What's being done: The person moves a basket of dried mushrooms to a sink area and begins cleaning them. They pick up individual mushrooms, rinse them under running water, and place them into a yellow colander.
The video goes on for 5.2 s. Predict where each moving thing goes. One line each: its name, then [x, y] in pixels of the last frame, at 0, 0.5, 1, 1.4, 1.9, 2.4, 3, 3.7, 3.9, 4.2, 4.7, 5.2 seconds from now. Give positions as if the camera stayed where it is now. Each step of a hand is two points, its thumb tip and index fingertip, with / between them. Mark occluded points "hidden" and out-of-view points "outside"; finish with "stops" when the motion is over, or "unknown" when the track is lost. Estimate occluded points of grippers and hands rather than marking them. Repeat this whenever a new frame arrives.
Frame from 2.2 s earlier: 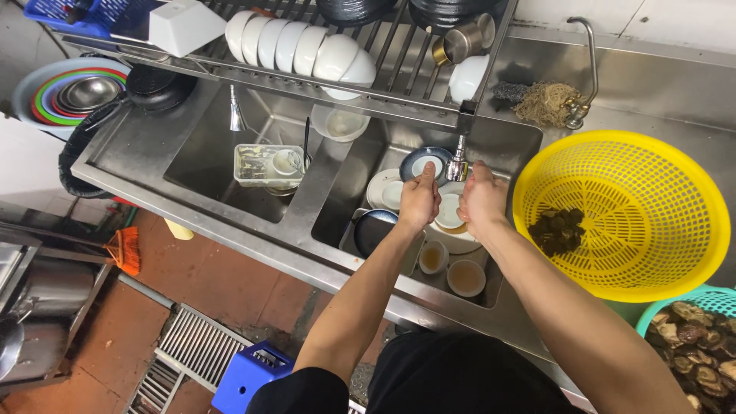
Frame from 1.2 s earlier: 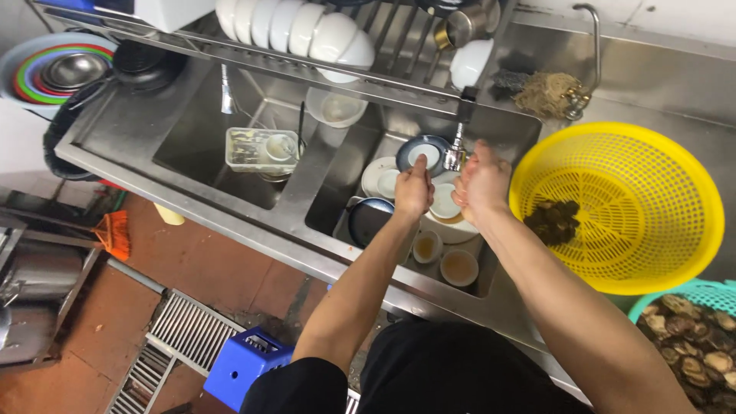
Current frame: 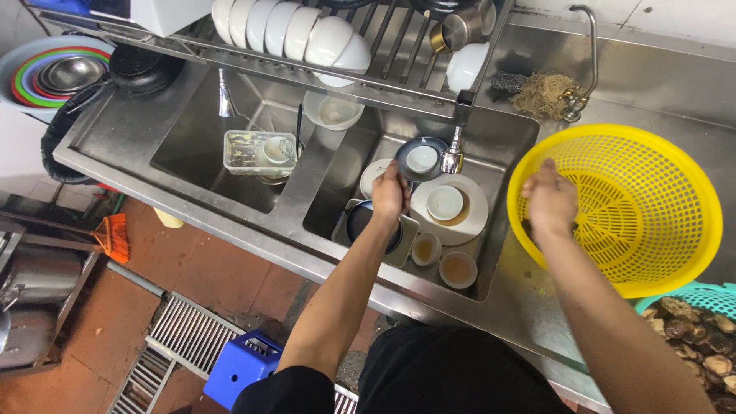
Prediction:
left hand: [395, 162]/[406, 184] [458, 165]/[462, 186] [431, 173]/[436, 187] [402, 177]/[412, 183] [373, 179]/[390, 191] [378, 177]/[377, 196] [387, 174]/[386, 191] [491, 205]/[480, 205] [614, 190]/[572, 173] [544, 198]/[532, 193] [533, 202]/[537, 209] [567, 214]/[565, 219]
right hand: [542, 166]/[528, 186] [486, 187]/[467, 188] [476, 185]/[475, 205] [475, 185]/[479, 189] [451, 165]/[458, 174] [450, 127]/[465, 153] [452, 102]/[474, 134] [512, 213]/[507, 224] [592, 206]/[590, 202] [692, 297]/[707, 300] [679, 334]/[701, 340] outside

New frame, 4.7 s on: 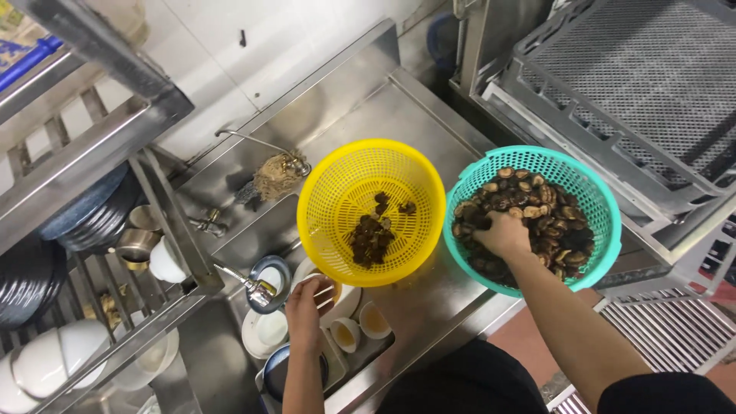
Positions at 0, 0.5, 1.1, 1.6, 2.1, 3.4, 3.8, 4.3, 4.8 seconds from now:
second handful of dark mushrooms: hidden [540, 217] [330, 301] [302, 318] [288, 325] hidden hidden hidden hidden
left hand: [314, 282]/[324, 279] [336, 266]/[342, 266] [313, 285]/[328, 287] [273, 338]/[274, 337] [217, 348]/[223, 376] [245, 336]/[260, 342] [269, 319]/[281, 321] [238, 399]/[259, 384] [231, 398]/[242, 389]
right hand: [475, 234]/[488, 220] [543, 207]/[528, 203] [318, 290]/[317, 285] [275, 314]/[269, 316] [245, 302]/[272, 321] [252, 326]/[258, 334] [253, 326]/[268, 331] [288, 317]/[300, 322] [270, 308]/[294, 309]

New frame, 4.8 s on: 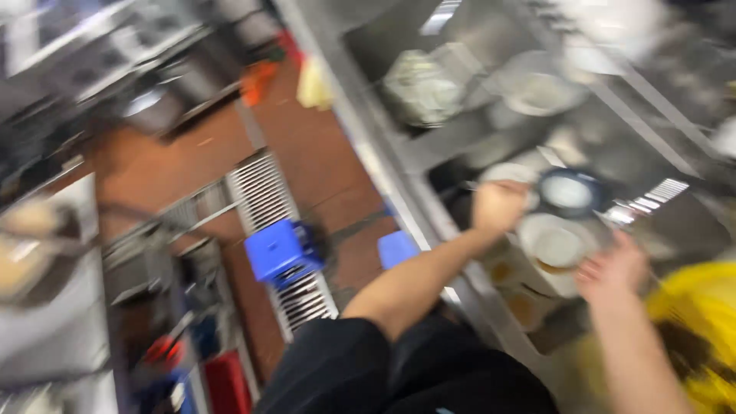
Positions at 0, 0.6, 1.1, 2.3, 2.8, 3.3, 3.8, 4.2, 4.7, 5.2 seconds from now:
left hand: [526, 192]/[528, 200] [623, 189]/[605, 210] [630, 187]/[614, 206] [622, 199]/[604, 214] [622, 195]/[605, 211] [616, 195]/[599, 213] [576, 243]/[563, 255] outside [689, 326]/[676, 326] [718, 340]/[710, 345]
right hand: [616, 229]/[614, 257] [668, 196]/[655, 233] [680, 189]/[662, 222] [713, 212]/[680, 248] [709, 203]/[688, 233] outside/[735, 221] [646, 267]/[623, 285] outside outside outside

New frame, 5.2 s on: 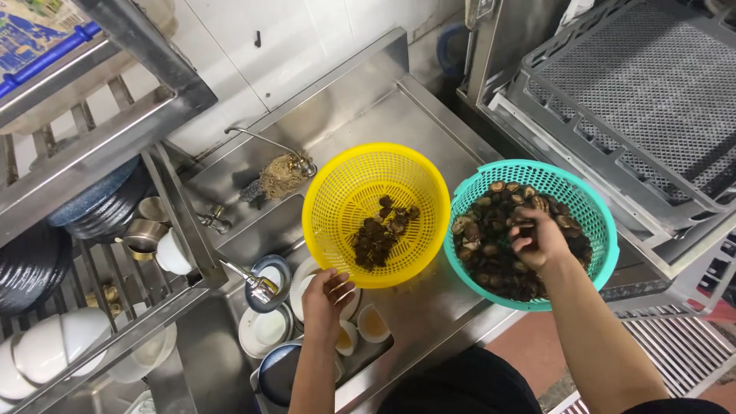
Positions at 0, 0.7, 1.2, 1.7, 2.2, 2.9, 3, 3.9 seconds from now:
third handful of dark mushrooms: [527, 228] [328, 301] [303, 320] hidden hidden [321, 325] [317, 322] [285, 342]
left hand: [330, 272]/[337, 271] [320, 285]/[331, 277] [251, 332]/[264, 352] [233, 331]/[245, 362] [232, 340]/[249, 357] [231, 341]/[250, 353] [232, 340]/[252, 353] [264, 323]/[284, 337]
right hand: [514, 216]/[517, 216] [322, 285]/[330, 274] [268, 304]/[273, 318] [284, 281]/[301, 309] [286, 289]/[303, 308] [299, 299]/[308, 311] [298, 302]/[306, 314] [262, 324]/[272, 329]

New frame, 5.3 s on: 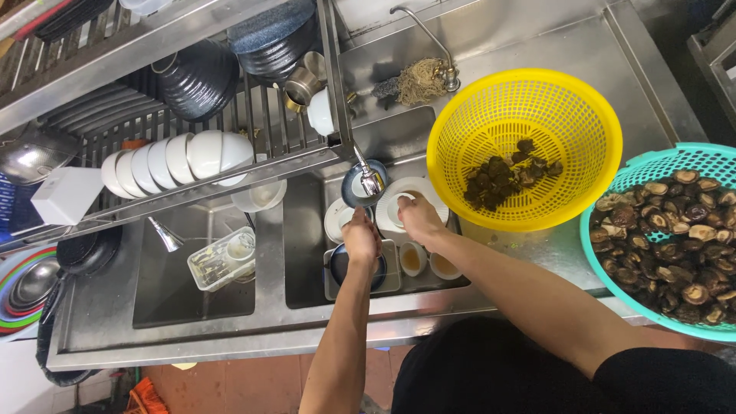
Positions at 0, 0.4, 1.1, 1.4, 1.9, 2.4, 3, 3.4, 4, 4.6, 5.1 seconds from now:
left hand: [360, 204]/[365, 230] [363, 210]/[374, 232] [371, 211]/[379, 230] [377, 207]/[391, 226] [385, 198]/[402, 218] [387, 195]/[405, 217] [387, 193]/[403, 221] [387, 192]/[404, 220] [387, 189]/[403, 218] [386, 186]/[403, 215] [374, 180]/[393, 209]
right hand: [401, 198]/[402, 220] [402, 203]/[400, 217] [404, 185]/[413, 216] [404, 193]/[409, 218] [393, 189]/[396, 216] [397, 189]/[401, 212] [398, 189]/[404, 213] [397, 189]/[401, 215] [399, 182]/[404, 206] [397, 178]/[400, 202] [383, 170]/[388, 193]

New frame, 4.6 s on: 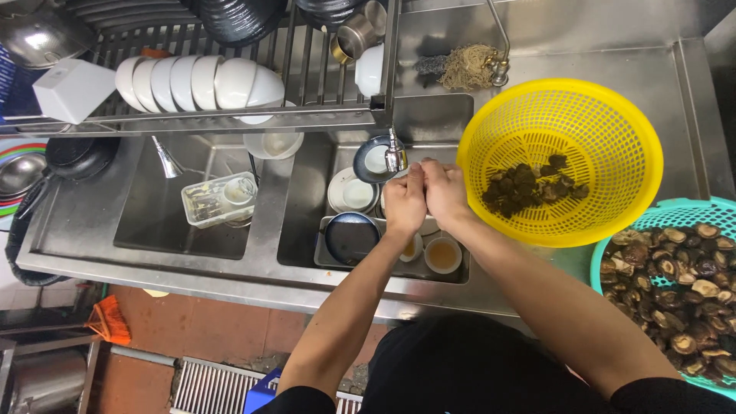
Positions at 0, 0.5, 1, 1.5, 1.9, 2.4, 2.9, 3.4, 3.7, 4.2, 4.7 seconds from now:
left hand: [415, 166]/[424, 199] [407, 157]/[418, 191] [403, 155]/[413, 192] [403, 156]/[413, 191] [403, 157]/[413, 193] [416, 170]/[423, 204] [409, 162]/[416, 197] [408, 158]/[417, 193] [409, 159]/[417, 194] [496, 160]/[483, 170] [521, 157]/[512, 158]
right hand: [426, 160]/[423, 186] [417, 148]/[416, 173] [415, 146]/[416, 173] [414, 146]/[415, 172] [414, 149]/[413, 173] [424, 162]/[420, 189] [419, 154]/[410, 182] [418, 152]/[411, 180] [418, 152]/[410, 177] [495, 154]/[485, 174] [570, 177]/[575, 172]

